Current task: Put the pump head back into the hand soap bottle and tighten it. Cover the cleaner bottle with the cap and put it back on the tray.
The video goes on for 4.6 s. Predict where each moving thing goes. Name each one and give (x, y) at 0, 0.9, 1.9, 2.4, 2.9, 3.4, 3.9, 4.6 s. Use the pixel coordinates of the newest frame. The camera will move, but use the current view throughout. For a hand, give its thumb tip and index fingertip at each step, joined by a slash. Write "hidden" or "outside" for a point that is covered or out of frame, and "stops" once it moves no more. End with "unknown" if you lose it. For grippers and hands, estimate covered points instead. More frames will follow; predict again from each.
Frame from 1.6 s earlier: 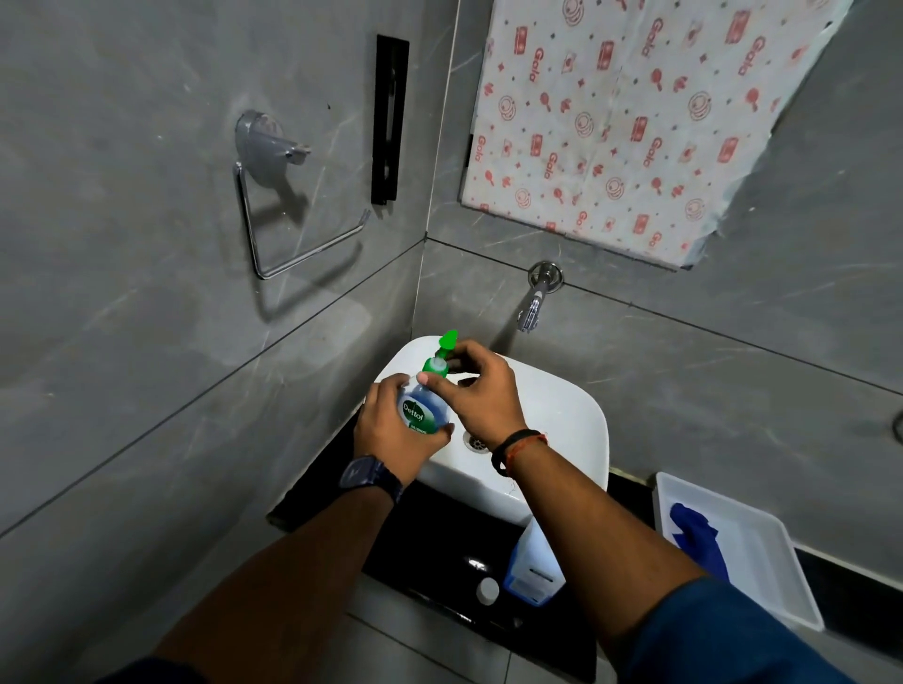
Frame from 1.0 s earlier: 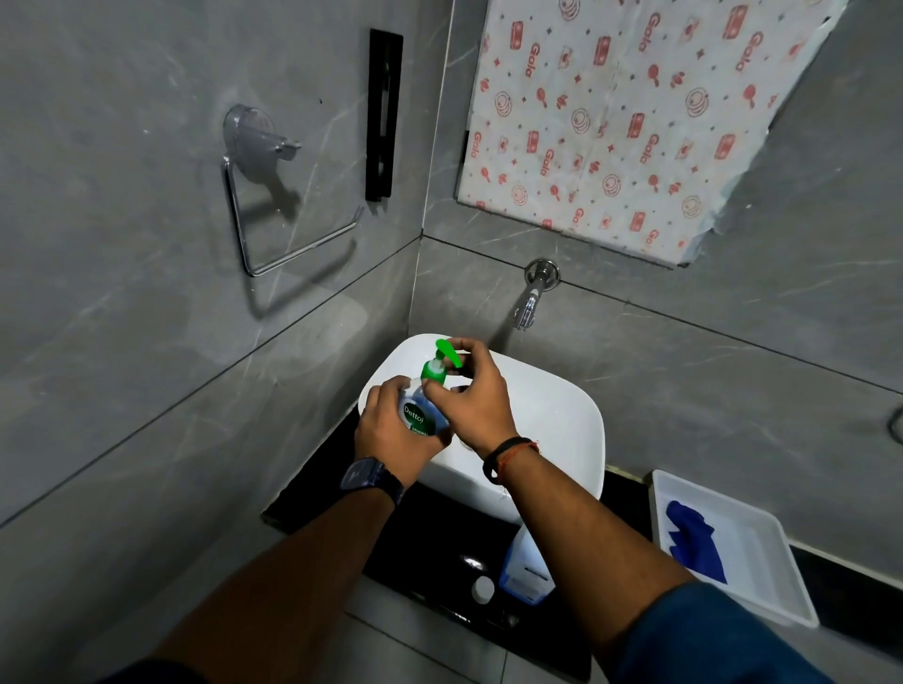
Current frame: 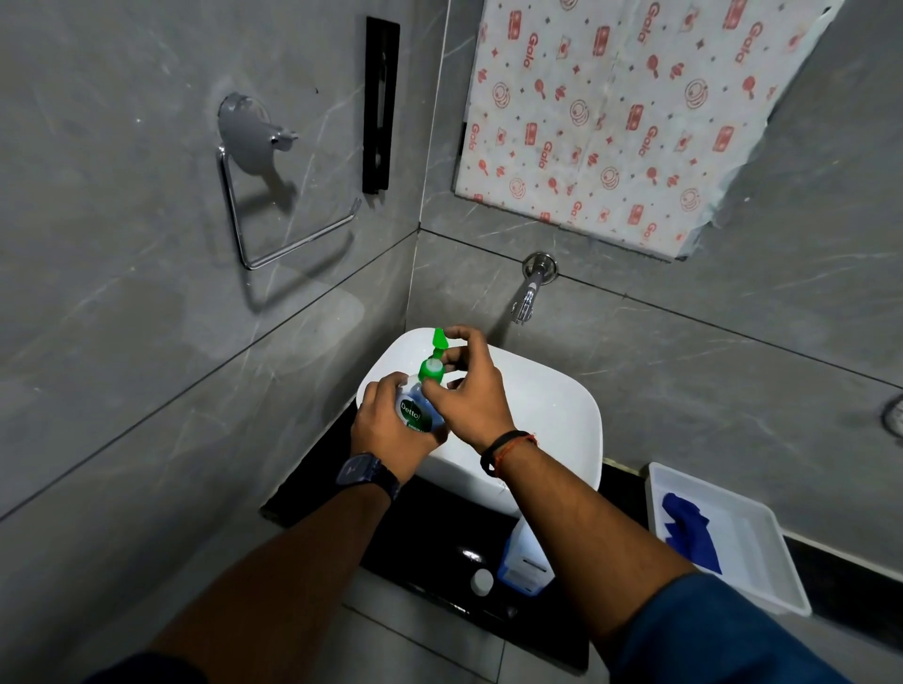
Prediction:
clear hand soap bottle: (418, 409) (419, 411) (397, 410) (340, 459) (335, 470) stops
green pump head: (437, 353) (438, 357) (403, 364) (339, 422) (332, 437) stops
cleaner bottle with blue liquid: (525, 561) (525, 561) (525, 561) (525, 561) (525, 561) (525, 561) (540, 547) (548, 548)
white bottle cap: (481, 581) (481, 581) (481, 581) (481, 581) (481, 581) (483, 584) (485, 586) (561, 506)
left hand: (444, 433)/(407, 380) (446, 437)/(408, 383) (427, 430)/(379, 385) (366, 476)/(336, 440) (362, 486)/(329, 445) (416, 530)/(364, 500) (495, 615)/(494, 564) (574, 495)/(567, 471)
right hand: (423, 380)/(443, 337) (415, 377)/(452, 337) (421, 361)/(422, 310) (387, 523)/(395, 496) (374, 527)/(391, 493) (471, 506)/(490, 487) (510, 575)/(559, 531) (523, 561)/(559, 520)

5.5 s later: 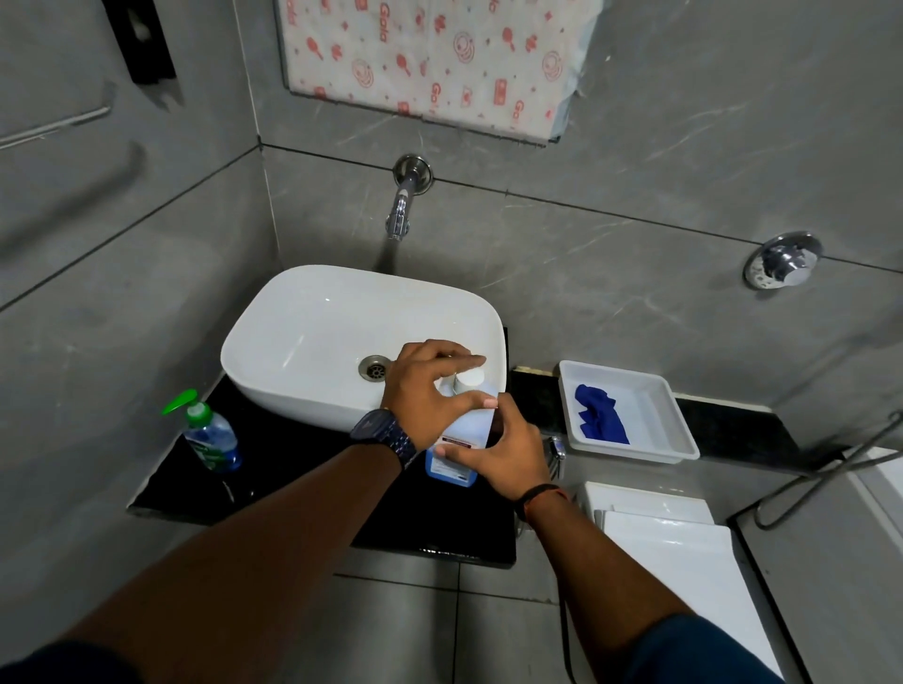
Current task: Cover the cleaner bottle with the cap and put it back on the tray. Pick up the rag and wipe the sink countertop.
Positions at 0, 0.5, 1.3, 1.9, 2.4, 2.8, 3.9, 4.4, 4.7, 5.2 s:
cleaner bottle with blue liquid: (463, 434) (460, 422) (482, 382) (552, 337) (662, 358) (652, 381) stops
white bottle cap: (470, 378) (467, 368) (505, 333) (591, 299) (686, 331) (669, 359) stops
blue rag: (600, 415) (600, 415) (600, 415) (600, 415) (600, 415) (600, 415) (617, 382) (557, 448) (454, 492) (420, 480)
left hand: (492, 395)/(480, 356) (502, 389)/(482, 348) (465, 444)/(444, 364) (548, 385)/(526, 337) (623, 373)/(605, 342) (605, 394)/(585, 358) (605, 379)/(592, 351) (535, 459)/(529, 414) (395, 508)/(389, 457) (323, 523)/(300, 455)
right hand: (438, 447)/(474, 403) (433, 434)/(472, 389) (464, 400)/(492, 354) (537, 335)/(579, 319) (651, 354)/(683, 342) (643, 380)/(670, 366) (614, 390)/(625, 372) (557, 448)/(571, 422) (461, 493)/(479, 465) (390, 476)/(405, 455)

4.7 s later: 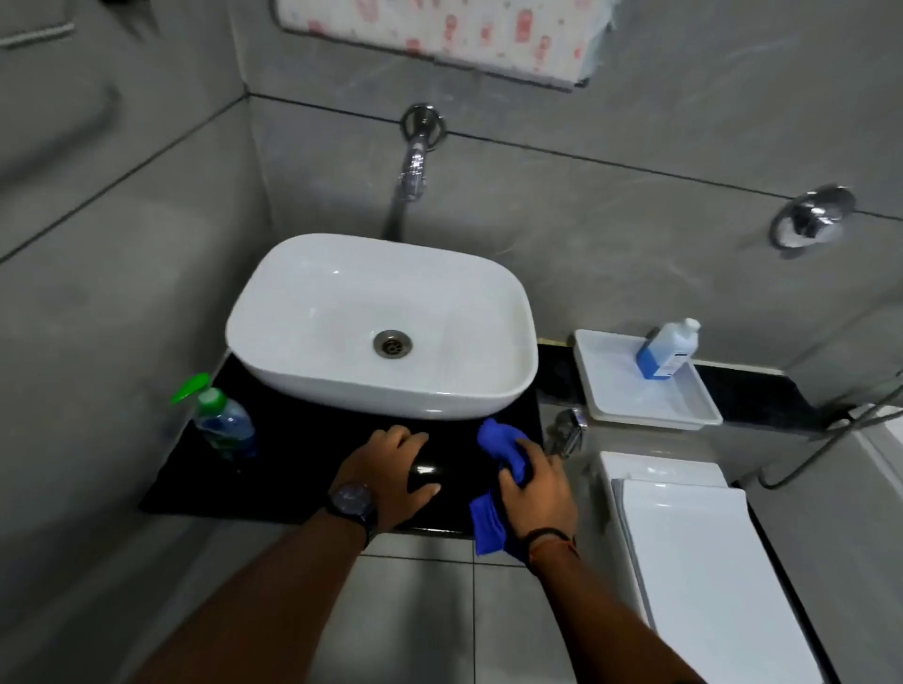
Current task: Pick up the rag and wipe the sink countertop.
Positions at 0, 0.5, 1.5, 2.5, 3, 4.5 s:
blue rag: (498, 472) (458, 461) (444, 482) (475, 463) (388, 471) (620, 374)
left hand: (438, 492)/(424, 438) (356, 510)/(323, 439) (367, 511)/(331, 443) (383, 495)/(338, 432) (354, 502)/(314, 439) (616, 379)/(604, 347)
right hand: (503, 472)/(519, 442) (421, 457)/(434, 434) (438, 485)/(430, 460) (457, 469)/(459, 445) (382, 481)/(368, 458) (624, 371)/(620, 356)

